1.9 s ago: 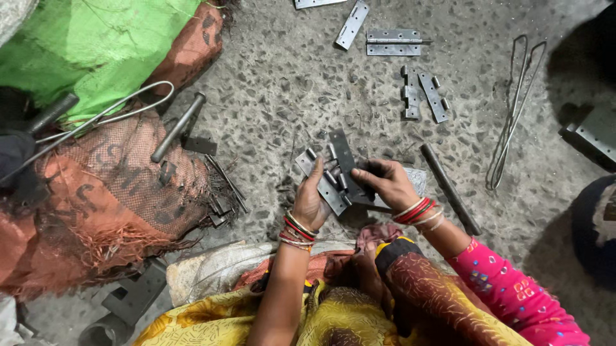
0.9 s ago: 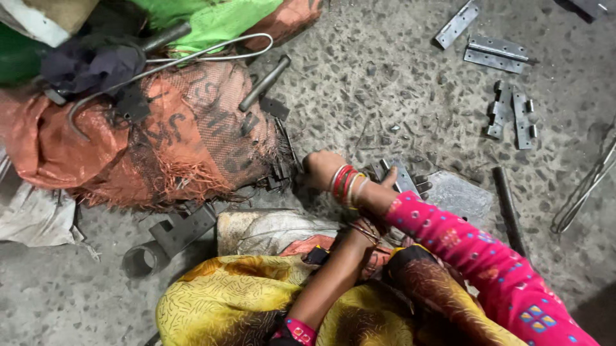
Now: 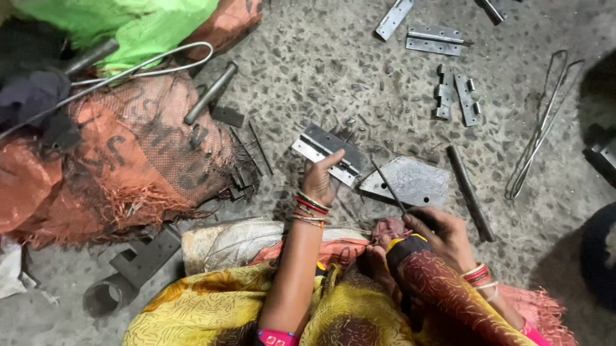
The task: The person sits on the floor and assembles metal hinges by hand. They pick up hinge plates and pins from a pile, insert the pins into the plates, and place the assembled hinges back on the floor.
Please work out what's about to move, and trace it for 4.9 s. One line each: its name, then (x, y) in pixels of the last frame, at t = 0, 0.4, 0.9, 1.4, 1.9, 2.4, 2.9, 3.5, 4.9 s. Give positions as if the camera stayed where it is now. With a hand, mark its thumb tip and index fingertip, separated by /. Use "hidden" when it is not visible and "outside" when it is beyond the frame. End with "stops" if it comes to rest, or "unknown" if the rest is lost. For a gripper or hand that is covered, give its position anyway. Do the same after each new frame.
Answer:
steel hinge: (327, 156) (335, 157) (338, 158) (342, 158) (350, 158) (364, 164) (371, 167) (394, 172) hidden
dark hinge leaf: (334, 147) (337, 149) (340, 150) (343, 151) (353, 150) (368, 158) (372, 161) hidden hidden
hinge pin: (387, 184) (386, 199) (382, 203) (384, 202) (380, 199) (376, 198) (379, 198) hidden hidden
steel hinge: (443, 92) (443, 92) (443, 92) (443, 92) (443, 92) (443, 92) (443, 92) (443, 92) (326, 175)
left hand: (337, 151)/(332, 140) (339, 158)/(333, 144) (341, 159)/(338, 144) (346, 160)/(344, 138) (353, 163)/(349, 149) (370, 171)/(372, 155) (372, 171)/(384, 155) (392, 171)/(393, 161) (316, 158)/(325, 154)
right hand: (408, 221)/(407, 211) (412, 232)/(410, 221) (411, 238)/(406, 217) (410, 231)/(408, 214) (400, 218)/(392, 220) (385, 209)/(382, 211) (385, 211)/(388, 202) (422, 180)/(421, 177) (241, 121)/(247, 110)

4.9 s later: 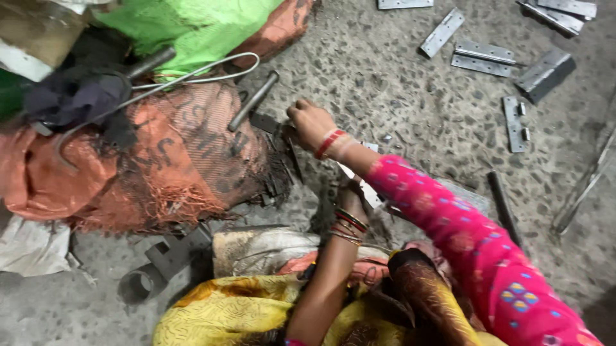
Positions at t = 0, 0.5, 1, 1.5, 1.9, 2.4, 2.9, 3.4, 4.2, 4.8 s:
steel hinge: (361, 187) (359, 178) (370, 173) (371, 171) (382, 175) (386, 172) (379, 153) (374, 168) (372, 167) (375, 163)
hinge leaf: (515, 124) (515, 124) (508, 122) (438, 137) (411, 168) (407, 169) (396, 160) (390, 170) (381, 160) (387, 156)
hinge pin: (294, 159) (294, 159) (294, 159) (294, 159) (294, 159) (294, 159) (294, 159) (330, 174) (406, 205) (407, 202)
left hand: (355, 170)/(364, 167) (363, 164)/(374, 158) (372, 159)/(385, 153) (375, 158)/(388, 151) (390, 166)/(385, 166) (387, 162)/(393, 161) (387, 169)/(388, 165) (372, 160)/(375, 155) (375, 162)/(367, 155) (384, 162)/(375, 153)
right hand: (287, 129)/(294, 119) (406, 97)/(417, 90) (508, 132)/(522, 138) (461, 137)/(472, 114) (408, 149)/(403, 125) (397, 139)/(403, 134) (309, 151)/(321, 149) (370, 143)/(373, 143) (425, 228)/(427, 224) (418, 220)/(421, 217)

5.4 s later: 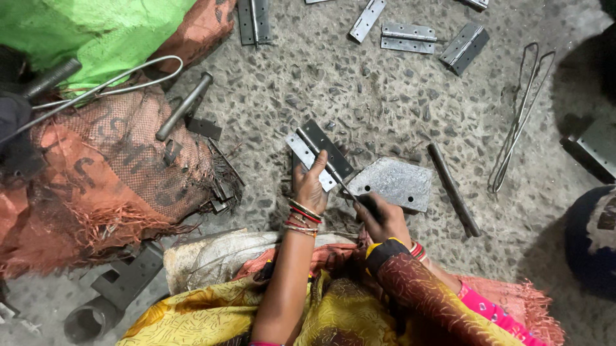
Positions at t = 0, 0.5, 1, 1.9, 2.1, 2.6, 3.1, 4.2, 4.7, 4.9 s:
steel rod: (453, 189) (453, 189) (453, 189) (453, 189) (453, 189) (453, 189) (448, 178) (435, 139) (422, 152) (463, 137)
steel hinge: (319, 155) (316, 152) (320, 152) (365, 149) (371, 134) (352, 124) (362, 130) (375, 146) (377, 151) (378, 152)
left hand: (323, 154)/(316, 146) (320, 152)/(322, 146) (328, 153)/(330, 144) (374, 158)/(371, 161) (382, 148)/(379, 149) (358, 139)/(361, 129) (370, 137)/(369, 128) (387, 140)/(381, 136) (390, 149)/(382, 138) (389, 149)/(381, 137)
right hand: (359, 205)/(360, 203) (353, 206)/(352, 207) (357, 204)/(353, 208) (381, 182)/(380, 172) (387, 179)/(381, 166) (377, 158)/(376, 143) (454, 200)/(469, 201) (449, 193)/(453, 150) (435, 196)/(439, 158) (457, 203)/(470, 172)

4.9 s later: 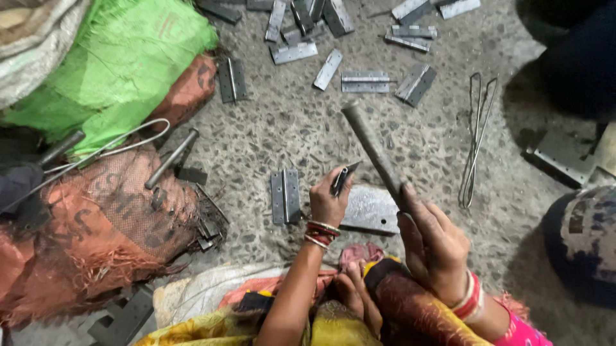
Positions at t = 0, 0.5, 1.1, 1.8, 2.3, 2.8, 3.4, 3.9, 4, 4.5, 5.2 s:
steel rod: (377, 159) (354, 162) (344, 178) (386, 162) (377, 195) (417, 185) (415, 187) (417, 185) (417, 186) (503, 164) (434, 198)
steel hinge: (285, 197) (285, 197) (285, 197) (285, 197) (285, 197) (285, 197) (293, 194) (310, 183) (327, 183) (376, 195) (363, 198)
steel hinge: (343, 179) (340, 183) (339, 188) (338, 184) (367, 200) (305, 183) hidden hidden hidden hidden hidden
left hand: (351, 175)/(344, 165) (349, 180)/(343, 172) (347, 186)/(344, 176) (344, 183)/(338, 172) (370, 197)/(370, 184) (315, 178)/(303, 179) (295, 196)/(268, 185) (303, 187)/(292, 175) (316, 181)/(313, 174) (372, 197)/(366, 186) (359, 194)/(355, 189)
right hand: (396, 214)/(395, 187) (390, 207)/(387, 194) (376, 211)/(367, 189) (400, 207)/(405, 178) (393, 223)/(392, 197) (422, 208)/(426, 191) (419, 211)/(427, 200) (420, 210)/(426, 200) (421, 209)/(426, 201) (483, 220)/(498, 202) (419, 220)/(431, 203)

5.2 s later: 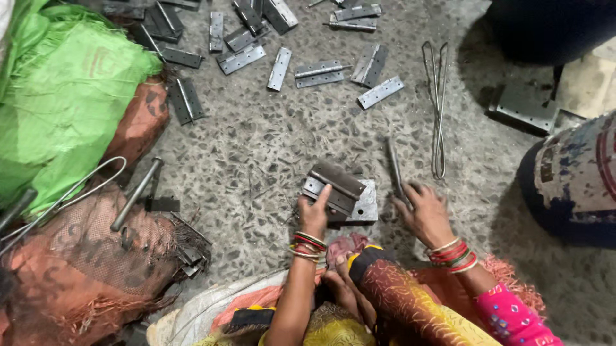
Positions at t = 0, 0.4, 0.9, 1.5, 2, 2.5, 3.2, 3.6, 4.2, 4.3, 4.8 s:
steel rod: (397, 175) (363, 175) stops
double wire hook: (437, 111) (437, 111) (437, 111) (446, 95) (419, 74) (287, 1) (296, 84) (187, 38) (267, 90) (265, 89) outside
steel hinge: (333, 188) (370, 188) outside hidden hidden hidden hidden hidden hidden hidden hidden
left hand: (330, 185)/(326, 180) (338, 184)/(342, 179) (285, 190)/(291, 191) (266, 230)/(269, 224) (277, 227)/(276, 220) (273, 226)/(273, 221) (272, 227)/(273, 222) (275, 228)/(276, 223) (273, 230)/(275, 225) (274, 232)/(276, 227) (280, 235)/(283, 232)
right hand: (394, 198)/(402, 178) (381, 191)/(371, 193) (575, 110)/(572, 90) (434, 143)/(453, 141) (413, 112)/(431, 99) (301, 48)/(301, 28) (316, 124)/(310, 96) (227, 82)/(217, 62) (300, 119)/(290, 103) (291, 118)/(284, 98) (193, 24)/(195, 20)

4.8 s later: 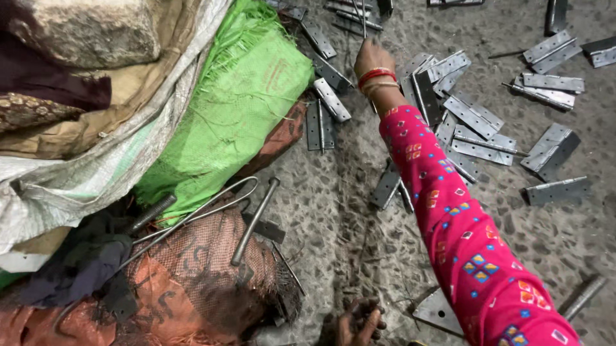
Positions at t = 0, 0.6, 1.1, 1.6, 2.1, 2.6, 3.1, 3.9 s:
double wire hook: (362, 17) (385, 69) (371, 127) (417, 53) (485, 204) (486, 157) (563, 149) (595, 205)
half-open grey hinge: (551, 152) (551, 152) (551, 152) (551, 152) (551, 152) (551, 152) (551, 152) (590, 169)
folded hinge with pin: (546, 96) (546, 96) (546, 96) (546, 96) (546, 96) (546, 96) (546, 96) (559, 141)
left hand: (374, 310)/(374, 303) (376, 308)/(376, 298) (379, 312)/(380, 302) (379, 309)/(379, 300) (381, 309)/(381, 297) (381, 309)/(381, 298) (381, 307)/(381, 297) (383, 301)/(383, 291)
right hand: (365, 51)/(368, 46) (404, 131)/(407, 112) (403, 183)/(400, 160) (425, 101)/(431, 92) (502, 229)/(500, 205) (501, 218)/(506, 190) (543, 202)/(557, 190) (573, 251)/(578, 248)

